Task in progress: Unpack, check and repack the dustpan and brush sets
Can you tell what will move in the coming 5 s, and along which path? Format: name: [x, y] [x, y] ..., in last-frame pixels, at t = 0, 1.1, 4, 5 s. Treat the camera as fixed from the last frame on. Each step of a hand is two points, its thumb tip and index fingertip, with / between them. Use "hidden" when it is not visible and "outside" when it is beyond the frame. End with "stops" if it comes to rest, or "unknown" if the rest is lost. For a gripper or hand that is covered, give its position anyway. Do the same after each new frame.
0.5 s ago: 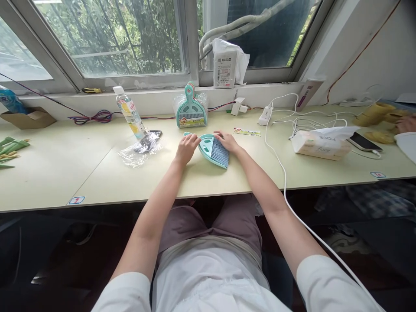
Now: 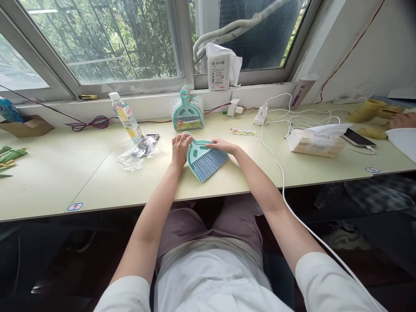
teal dustpan and brush set: [204, 159] [198, 143] hidden [190, 141]
colorful paper label card: [244, 133] [238, 134] [197, 140] [215, 132]
right hand: [204, 147]/[209, 150] [230, 137]/[235, 135] [199, 134]/[196, 123] [215, 129]/[216, 122]

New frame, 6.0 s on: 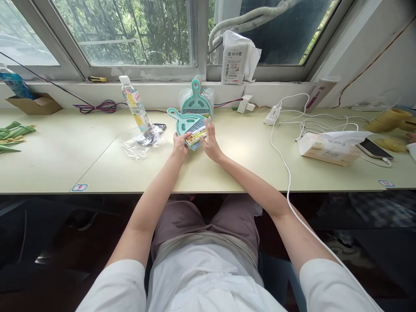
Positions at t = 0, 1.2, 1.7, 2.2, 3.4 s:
teal dustpan and brush set: [189, 129] [201, 128] stops
colorful paper label card: [196, 137] [207, 134] stops
left hand: [191, 134]/[183, 130] [199, 135]/[191, 125] stops
right hand: [199, 135]/[203, 119] [210, 133]/[212, 130] [209, 134]/[210, 130] stops

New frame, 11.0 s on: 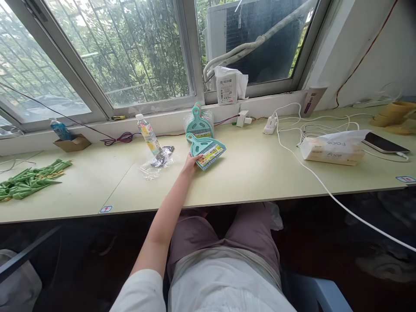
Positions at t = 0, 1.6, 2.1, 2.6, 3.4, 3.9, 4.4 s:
teal dustpan and brush set: [206, 150] hidden hidden [203, 147] [210, 147] [212, 147] [214, 147]
colorful paper label card: [210, 155] hidden hidden [208, 151] [214, 152] [217, 152] [218, 150]
clear plastic bag: [155, 166] [155, 166] [155, 166] [155, 166] [155, 166] [155, 166] [173, 153]

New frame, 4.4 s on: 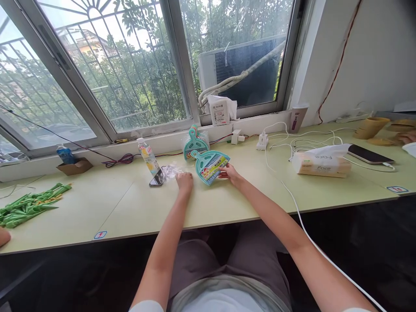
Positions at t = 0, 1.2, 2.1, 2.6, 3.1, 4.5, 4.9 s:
teal dustpan and brush set: [211, 165] [215, 160] [210, 170] [206, 173] [208, 169] [211, 163] [211, 162]
clear plastic bag: [172, 172] [188, 172] [185, 165] [184, 161] [190, 164] [201, 159] [202, 159]
left hand: [188, 177]/[192, 176] [192, 178]/[199, 177] [183, 176]/[187, 172] [179, 174]/[182, 169] [190, 172]/[191, 165] [206, 171]/[210, 171] [206, 171]/[210, 170]

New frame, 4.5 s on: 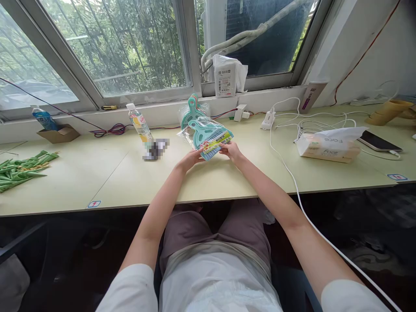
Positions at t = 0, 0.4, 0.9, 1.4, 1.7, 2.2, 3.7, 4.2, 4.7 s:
clear plastic bag: [200, 133] [201, 133] [204, 132] [208, 129] [210, 130] [211, 130] [208, 129] stops
left hand: [204, 147]/[209, 147] [204, 147]/[208, 147] [206, 148]/[208, 145] [206, 154]/[206, 145] [208, 156]/[207, 145] [208, 156]/[208, 144] [206, 156]/[206, 146] [203, 146]/[206, 141] [208, 152]/[208, 145]
right hand: [219, 144]/[221, 143] [218, 145]/[220, 143] [219, 144]/[221, 142] [221, 140]/[221, 142] [226, 136]/[225, 141] [228, 134]/[226, 140] [218, 142]/[221, 137] stops

